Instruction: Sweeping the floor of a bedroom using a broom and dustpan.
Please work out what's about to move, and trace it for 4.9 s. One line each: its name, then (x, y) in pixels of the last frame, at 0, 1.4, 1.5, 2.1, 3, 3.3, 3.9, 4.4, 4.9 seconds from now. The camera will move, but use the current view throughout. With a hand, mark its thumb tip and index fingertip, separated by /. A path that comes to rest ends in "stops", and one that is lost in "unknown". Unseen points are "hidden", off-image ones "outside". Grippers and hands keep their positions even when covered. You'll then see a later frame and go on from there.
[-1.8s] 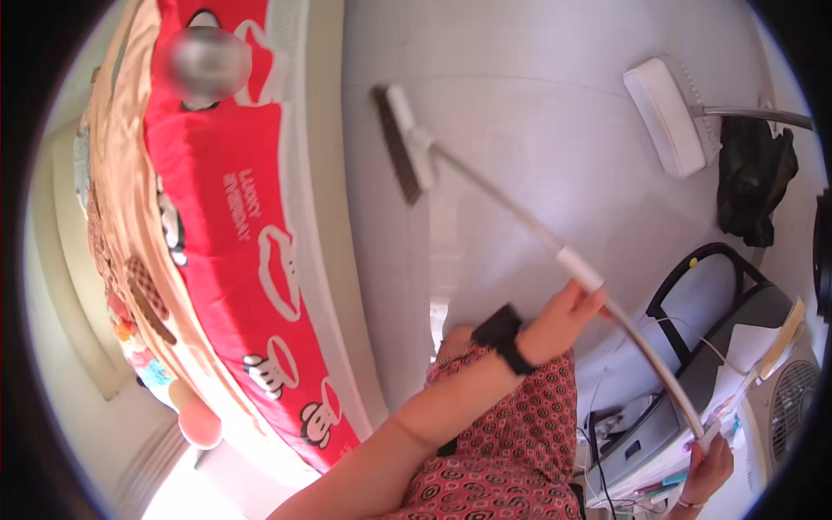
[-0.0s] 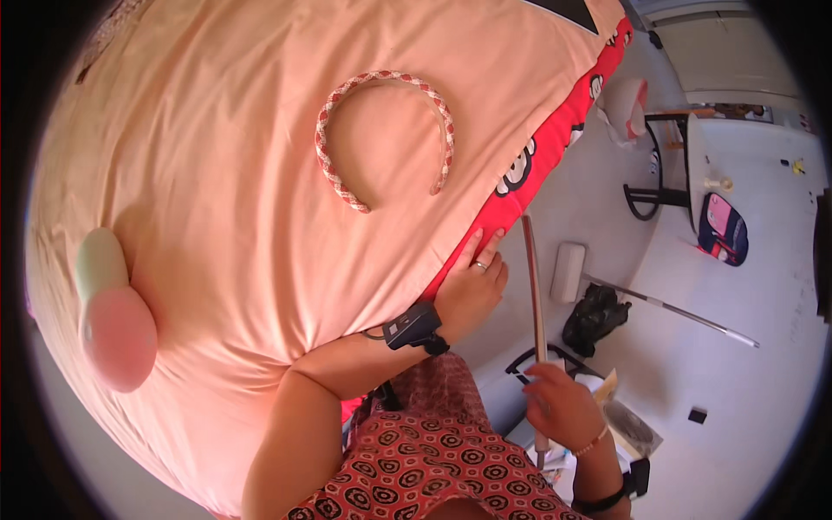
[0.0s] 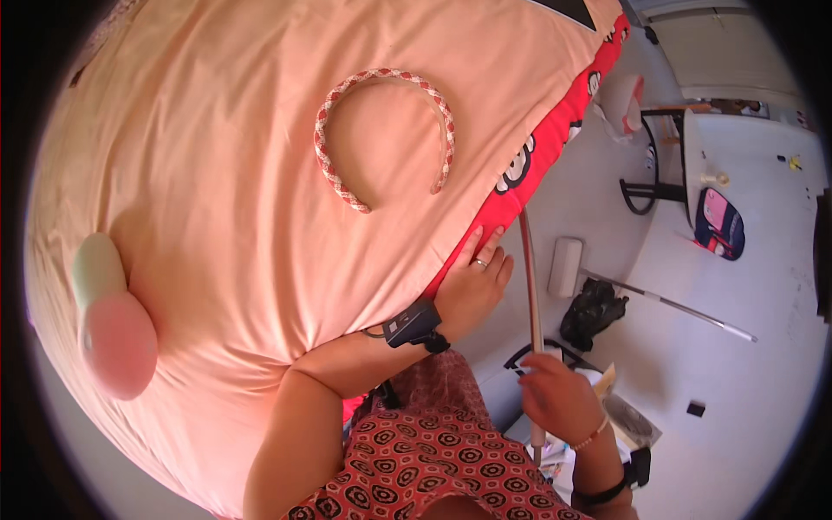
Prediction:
long-handled broom: (530, 270) (482, 261) (480, 259) (482, 257) (607, 290) (617, 304) (627, 347) (630, 327) (648, 321)
left hand: (498, 292)/(505, 257) (500, 290)/(517, 258) (494, 263)/(513, 244) (486, 264)/(499, 241) (484, 283)/(479, 263) (554, 370)/(548, 358) (549, 358)/(547, 352) (513, 343)/(506, 339) (488, 369)/(482, 364)
right hand: (528, 396)/(525, 383) (417, 351)/(429, 335) (418, 344)/(432, 335) (421, 336)/(402, 309) (606, 388)/(614, 358) (627, 393)/(623, 377) (646, 452)/(644, 443) (656, 447)/(652, 439) (669, 410)/(665, 402)

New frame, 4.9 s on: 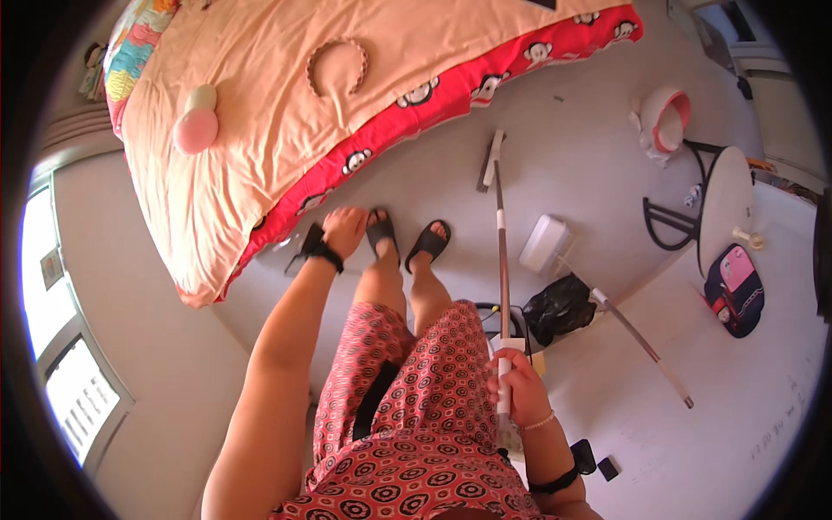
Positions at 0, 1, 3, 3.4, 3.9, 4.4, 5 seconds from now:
long-handled broom: (502, 244) (313, 331) (621, 182) (570, 218) (642, 191) (584, 279) (606, 306)
left hand: (365, 221)/(365, 218) (345, 351)/(336, 334) (558, 272)/(560, 253) (549, 271)/(545, 260) (577, 260)/(582, 247) (642, 267)/(641, 261) (632, 367)/(641, 359)
right hand: (502, 368)/(500, 354) (394, 370)/(374, 340) (666, 282)/(660, 252) (631, 285)/(623, 260) (690, 280)/(681, 250) (572, 364)/(580, 328) (561, 406)/(565, 402)

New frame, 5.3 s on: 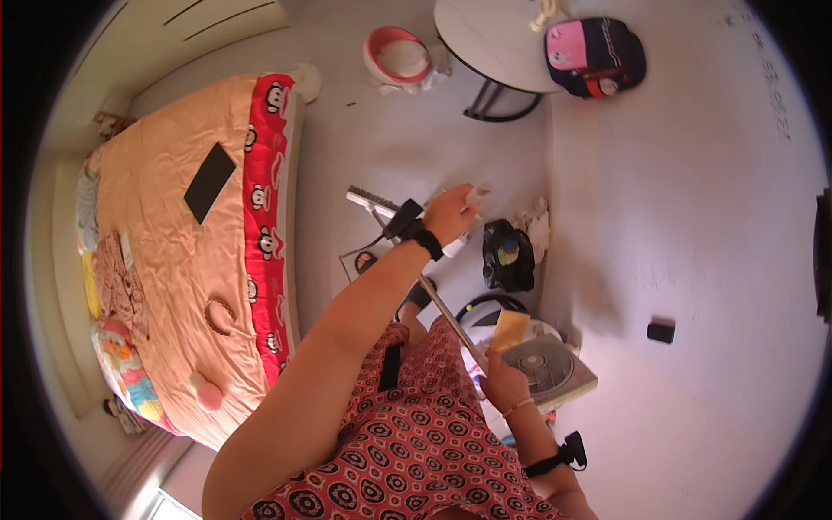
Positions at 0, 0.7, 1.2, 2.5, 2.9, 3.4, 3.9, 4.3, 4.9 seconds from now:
long-handled broom: (429, 290) (431, 180) (393, 55) (391, 146) (400, 186) (344, 117) (379, 220) (328, 207) (325, 203)
white long-handled dustpan: (455, 242) (354, 117) (341, 198) (368, 239) (371, 240) (366, 257) (369, 279) (376, 283) (450, 248)
left hand: (479, 205)/(473, 195) (245, 204)/(237, 198) (273, 208)/(268, 205) (310, 239)/(307, 236) (312, 240)/(310, 237) (318, 291)/(314, 290) (319, 312)/(316, 311) (373, 337)/(375, 337) (472, 270)/(469, 271)
right hand: (483, 374)/(491, 360) (536, 263)/(539, 245) (475, 65)/(478, 61) (495, 108)/(489, 102) (490, 141)/(485, 139) (405, 102)/(403, 98) (460, 154)/(455, 149) (400, 125)/(386, 125) (344, 129)/(341, 129)

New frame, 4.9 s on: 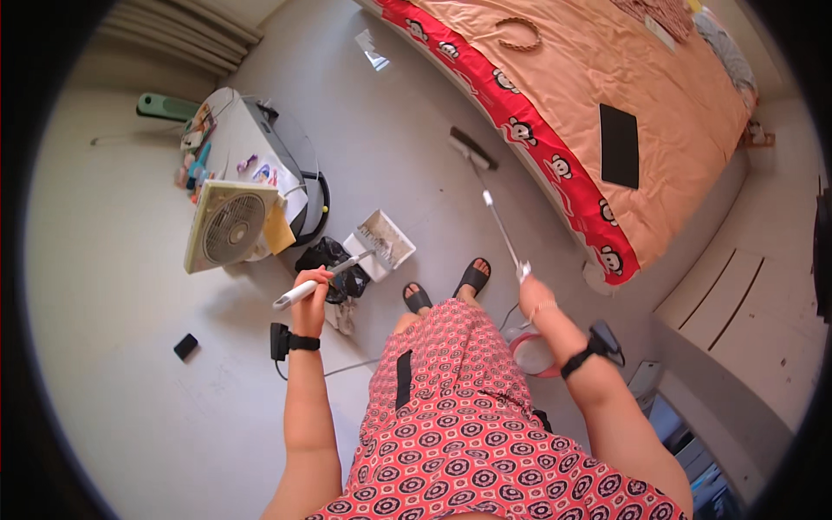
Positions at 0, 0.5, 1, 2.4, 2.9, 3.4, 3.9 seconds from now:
long-handled broom: (494, 212) (444, 301) (442, 282) (400, 165) (505, 232) (540, 351) (434, 332)
white long-handled dustpan: (373, 250) (370, 270) (356, 282) (362, 271) (370, 272) (352, 295) (355, 279)
left hand: (325, 282)/(325, 280) (349, 277)/(351, 274) (340, 291)/(340, 287) (336, 299)/(337, 300) (340, 295)/(341, 296) (297, 336)/(294, 336) (283, 359)/(278, 361)
right hand: (525, 287)/(529, 283) (520, 367)/(521, 361) (499, 345)/(504, 339) (424, 221)/(428, 228) (532, 306)/(533, 315) (543, 420)/(543, 428) (495, 383)/(497, 384)

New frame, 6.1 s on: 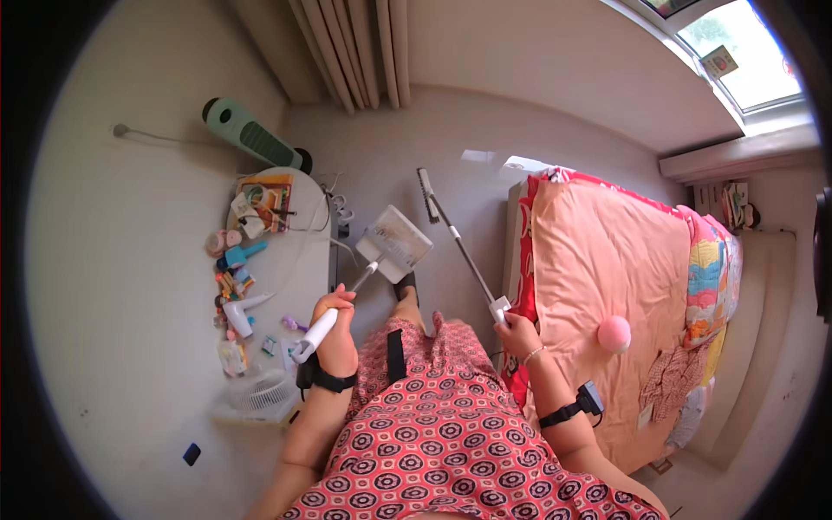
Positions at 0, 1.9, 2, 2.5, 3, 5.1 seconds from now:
long-handled broom: (460, 244) (638, 153) (642, 154) (605, 159) (642, 155) (696, 190)
white long-handled dustpan: (387, 251) (583, 38) (591, 41) (621, 49) (642, 61) (690, 140)
left hand: (349, 306)/(346, 303) (550, 24)/(553, 19) (561, 26)/(565, 22) (596, 31)/(599, 30) (625, 47)/(628, 46) (688, 117)/(693, 119)
right hand: (496, 322)/(499, 320) (646, 186)/(645, 191) (644, 184)/(643, 189) (593, 178)/(593, 187) (630, 172)/(628, 177) (682, 182)/(679, 178)

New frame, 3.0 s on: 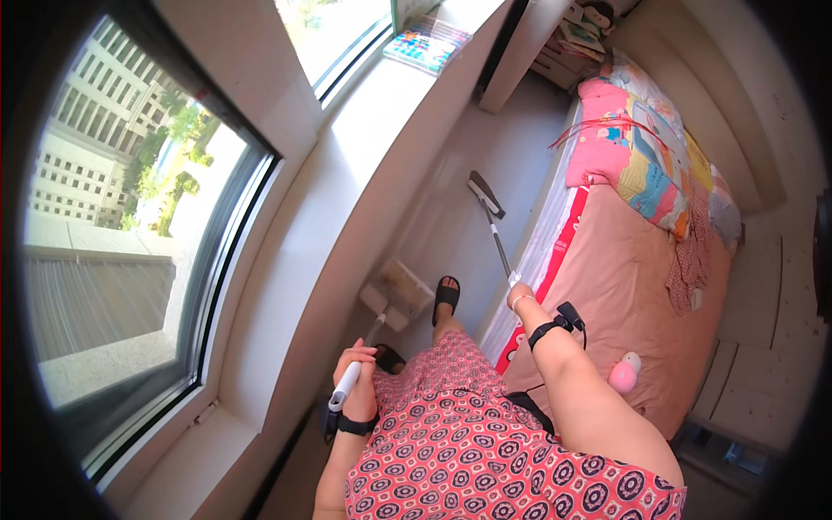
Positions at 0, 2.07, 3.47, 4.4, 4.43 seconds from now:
long-handled broom: (497, 238) (550, 105) (532, 127) (571, 140) (569, 142)
white long-handled dustpan: (393, 298) (507, 115) (508, 114) (506, 126) (505, 126)
left hand: (370, 360)/(372, 361) (493, 146)/(502, 140) (490, 145)/(495, 142) (483, 155)/(486, 153) (482, 156)/(485, 154)
right hand: (513, 296)/(515, 294) (534, 130)/(528, 132) (566, 176)/(566, 175) (598, 188)/(598, 190) (592, 192)/(592, 195)

